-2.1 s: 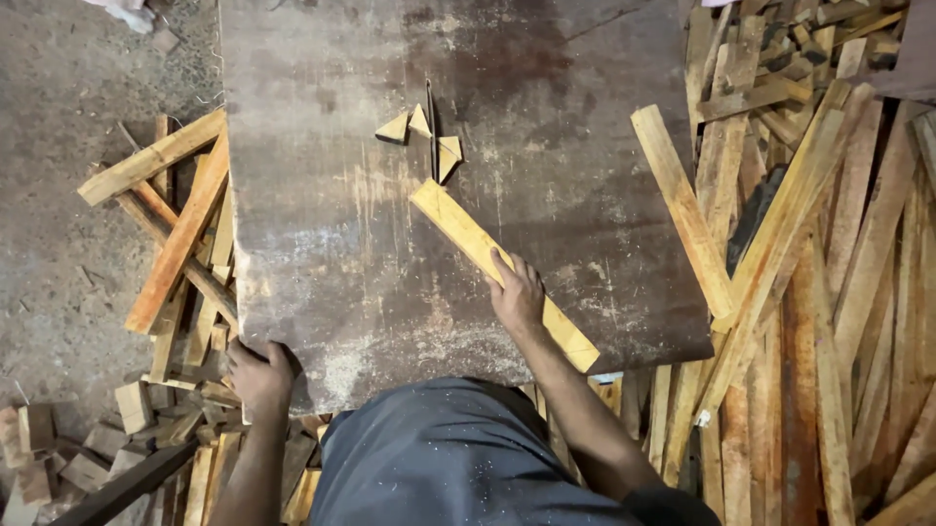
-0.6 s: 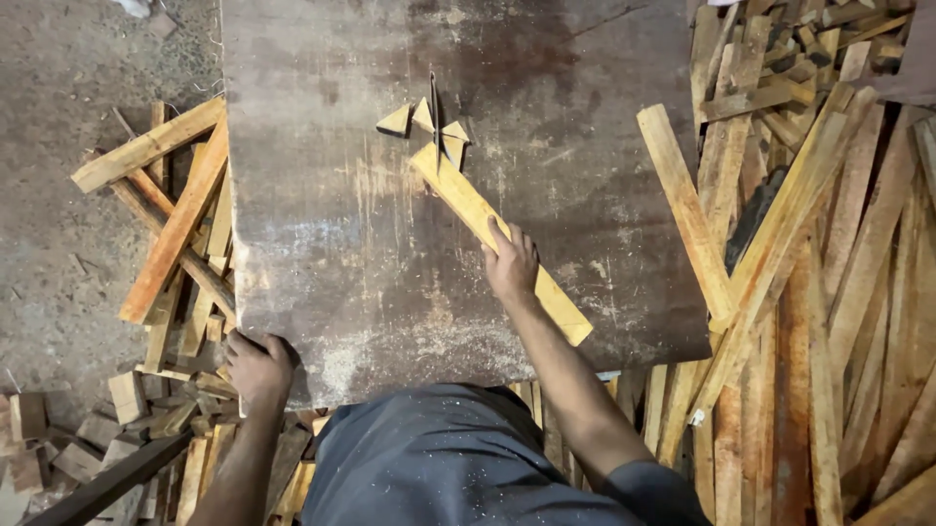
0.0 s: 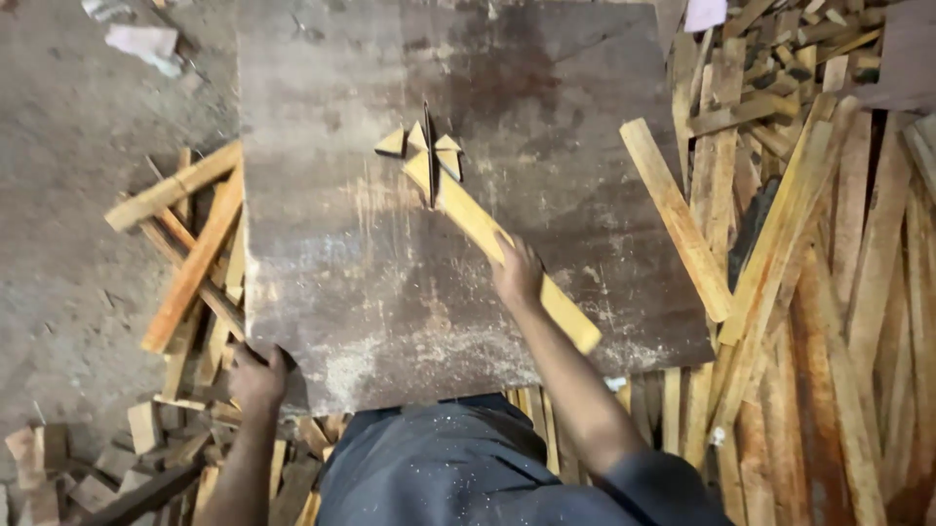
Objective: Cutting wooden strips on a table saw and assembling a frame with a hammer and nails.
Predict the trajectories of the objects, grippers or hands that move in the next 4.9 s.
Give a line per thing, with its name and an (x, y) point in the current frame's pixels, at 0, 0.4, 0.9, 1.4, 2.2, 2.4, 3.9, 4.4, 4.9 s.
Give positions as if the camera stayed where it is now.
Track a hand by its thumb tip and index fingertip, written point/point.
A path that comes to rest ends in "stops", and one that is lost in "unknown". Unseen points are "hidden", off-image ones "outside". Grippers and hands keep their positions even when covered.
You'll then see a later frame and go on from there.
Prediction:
yellow wooden strip with angled ends: (512, 260) (424, 313) (387, 293) (366, 278) (367, 271) (367, 267) (344, 253) hidden hidden
orange-tinged wooden strip: (676, 221) (676, 221) (676, 221) (676, 221) (676, 221) (676, 221) (676, 221) (683, 213) (614, 244)
left hand: (278, 348)/(242, 342) (399, 370)/(380, 319) (357, 351)/(340, 313) (328, 333)/(315, 294) (330, 325)/(315, 285) (330, 323)/(316, 281) (326, 301)/(305, 272) unknown
right hand: (492, 262)/(496, 233) (419, 353)/(402, 335) (387, 326)/(419, 278) (373, 297)/(407, 264) (370, 294)/(409, 253) (365, 290)/(408, 247) (373, 290)/(404, 253) (667, 234)/(703, 218) (636, 256)/(646, 249)

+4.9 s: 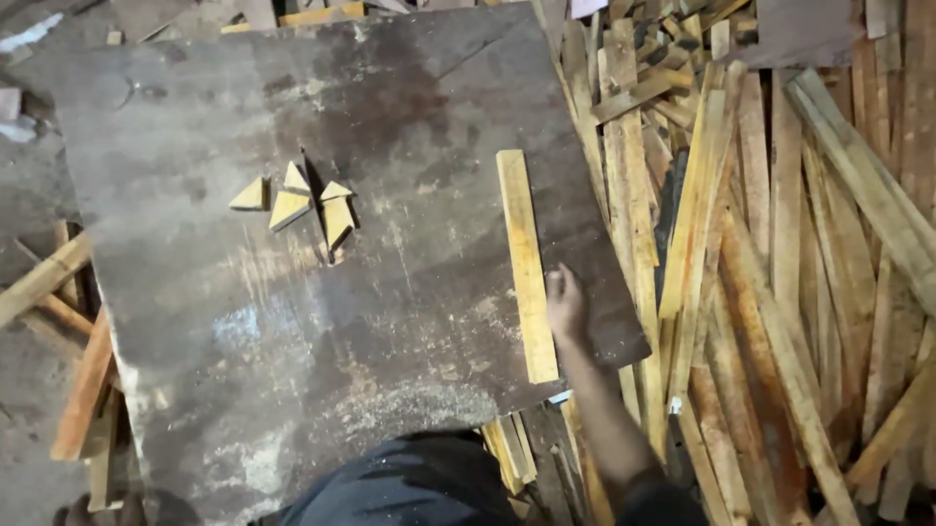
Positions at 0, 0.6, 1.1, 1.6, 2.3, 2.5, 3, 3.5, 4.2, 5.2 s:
orange-tinged wooden strip: (526, 266) (432, 345) (426, 336) (422, 329) (415, 316) (416, 328) (410, 300) (432, 367) (276, 381) (261, 375)
left hand: (138, 493)/(100, 493) (173, 451)/(141, 454) (171, 455)/(143, 457) (171, 455)/(144, 458) (168, 456)/(152, 460) (172, 454)/(156, 464) (169, 457)/(147, 463) (257, 434)/(244, 415) (248, 458)/(219, 424) (244, 454)/(212, 419)
right hand: (551, 274)/(560, 262) (432, 358)/(433, 325) (424, 346)/(419, 311) (419, 340)/(417, 305) (412, 329)/(412, 292) (411, 338)/(411, 304) (405, 310)/(406, 276) (432, 372)/(418, 345) (296, 390)/(319, 345) (273, 395)/(307, 326)

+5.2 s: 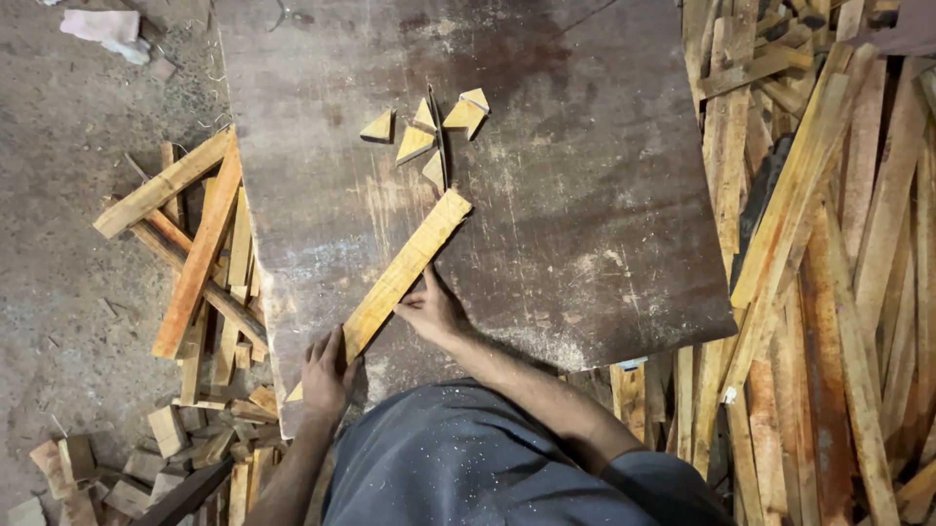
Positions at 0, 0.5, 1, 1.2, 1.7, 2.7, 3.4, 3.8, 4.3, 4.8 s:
orange-tinged wooden strip: (389, 289) (392, 277) (397, 292) (398, 289) (397, 280) (392, 258) (384, 300) (369, 332) (372, 345) (296, 313)
left hand: (359, 360)/(335, 325) (366, 350)/(338, 317) (373, 364)/(351, 332) (375, 359)/(352, 330) (376, 348)/(351, 316) (370, 328)/(345, 296) (363, 373)/(338, 342) (347, 379)/(371, 380) (379, 412)/(380, 398) (329, 420)/(308, 399)
right hand: (396, 309)/(429, 252) (397, 296)/(431, 244) (402, 310)/(428, 258) (402, 310)/(433, 255) (392, 314)/(430, 252) (386, 289)/(422, 232) (513, 341)/(530, 319) (593, 343)/(620, 351) (541, 390)/(534, 387) (341, 353)/(343, 353)

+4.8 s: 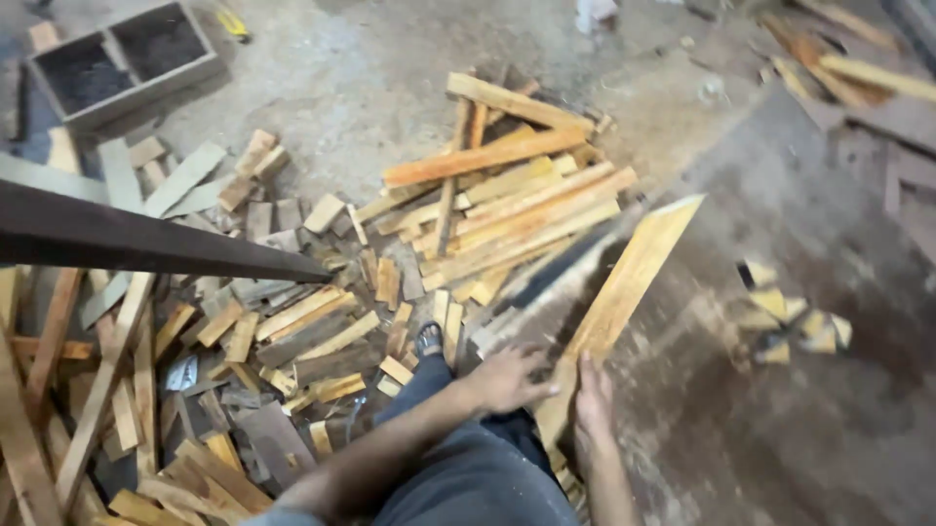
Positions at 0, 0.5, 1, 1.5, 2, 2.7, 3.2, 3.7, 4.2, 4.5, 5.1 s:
orange-tinged wooden strip: (611, 310) (592, 272) (529, 250) (460, 121) outside stops
handful of nails: hidden hidden hidden hidden hidden hidden hidden (183, 67) (163, 40) (142, 18) (116, 11)
left hand: (553, 392)/(547, 360) (310, 338)/(295, 323) (319, 251)/(315, 242) (208, 82)/(204, 88) (183, 133)/(185, 152) (177, 11)/(181, 18) (117, 13)/(122, 19) (117, 10)/(124, 16) (149, 31)/(158, 35) (141, 41)/(154, 29) (104, 15)/(106, 2)
right hand: (590, 360)/(577, 356) (565, 282)/(584, 287) (504, 231)/(503, 244) (436, 69)/(437, 80) outside (202, 65)/(194, 53) (175, 75)/(167, 68) (186, 68)/(181, 73) (164, 44)/(161, 43) (136, 18)/(134, 14) (128, 9)/(133, 4)

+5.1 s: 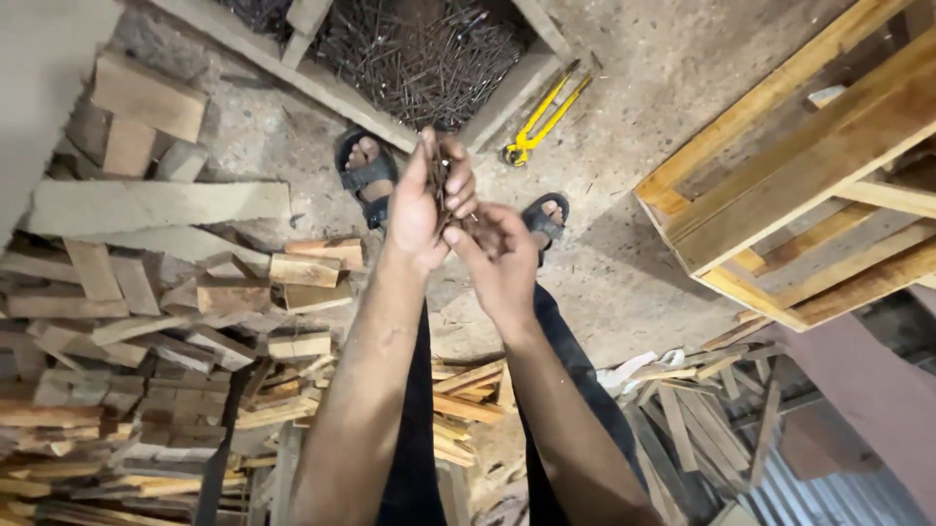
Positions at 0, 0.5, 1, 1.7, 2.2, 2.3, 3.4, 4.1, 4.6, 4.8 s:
yellow wooden strip with angled ends: (688, 263) (688, 263) (688, 263) (688, 263) (688, 263) (688, 263) (688, 263) (732, 318) (769, 364) (788, 388)
handful of nails: (443, 187) (470, 222) (576, 382) outside outside outside outside (800, 488) (753, 401) (773, 404)
left hand: (423, 131)/(458, 157) (447, 175)/(479, 199) (588, 344)/(607, 380) outside outside outside outside (802, 464)/(802, 476) (750, 384)/(755, 399) (770, 382)/(776, 396)
right hand: (457, 234)/(478, 212) (475, 267)/(477, 257) (587, 412)/(599, 394) outside outside outside outside (725, 377)/(723, 371) (684, 311)/(681, 294) (800, 410)/(791, 384)

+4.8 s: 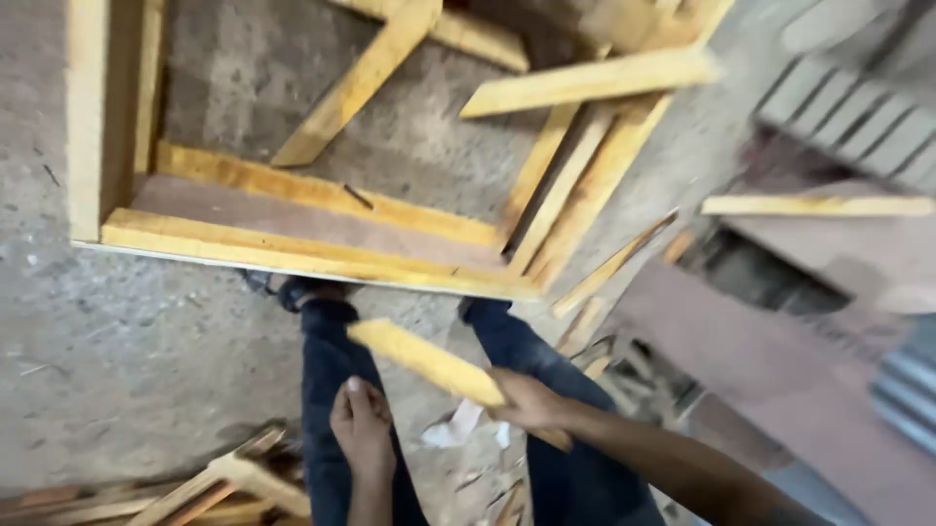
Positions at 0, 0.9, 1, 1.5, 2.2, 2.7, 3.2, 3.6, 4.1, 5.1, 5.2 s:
yellow wooden strip with angled ends: (456, 380) hidden hidden hidden hidden hidden hidden hidden hidden outside outside
orange-tinged wooden strip: (358, 83) (358, 83) (358, 83) (358, 83) (339, 95) (390, 170) (343, 154) outside outside hidden hidden
pale yellow mitred wooden strip: (588, 82) (578, 127) (570, 141) (567, 143) stops
mitred wooden brace strip: (446, 26) (446, 26) (446, 26) (446, 26) (446, 26) (446, 26) (446, 26) (446, 26) (398, 25) outside outside
handful of nails: (369, 413) (477, 319) (476, 317) (475, 326) (452, 335) (452, 330) (454, 330) (448, 329) (445, 342) (164, 473) (122, 525)
left hand: (356, 380)/(375, 398) (490, 300)/(498, 319) (486, 298)/(493, 315) (482, 304)/(489, 320) (465, 317)/(475, 324) (464, 309)/(475, 325) (465, 310)/(473, 329) (462, 307)/(469, 326) (457, 315)/(466, 336) (32, 501)/(76, 485) outside
right hand: (488, 409)/(477, 373) (665, 140)/(652, 114) (666, 164)/(646, 148) (641, 170)/(634, 153) (431, 45)/(404, 13) (504, 168)/(491, 199) (481, 198)/(473, 204) (720, 52)/outside (455, 73)/(449, 22) (239, 465)/(245, 455) (205, 515)/(212, 503)

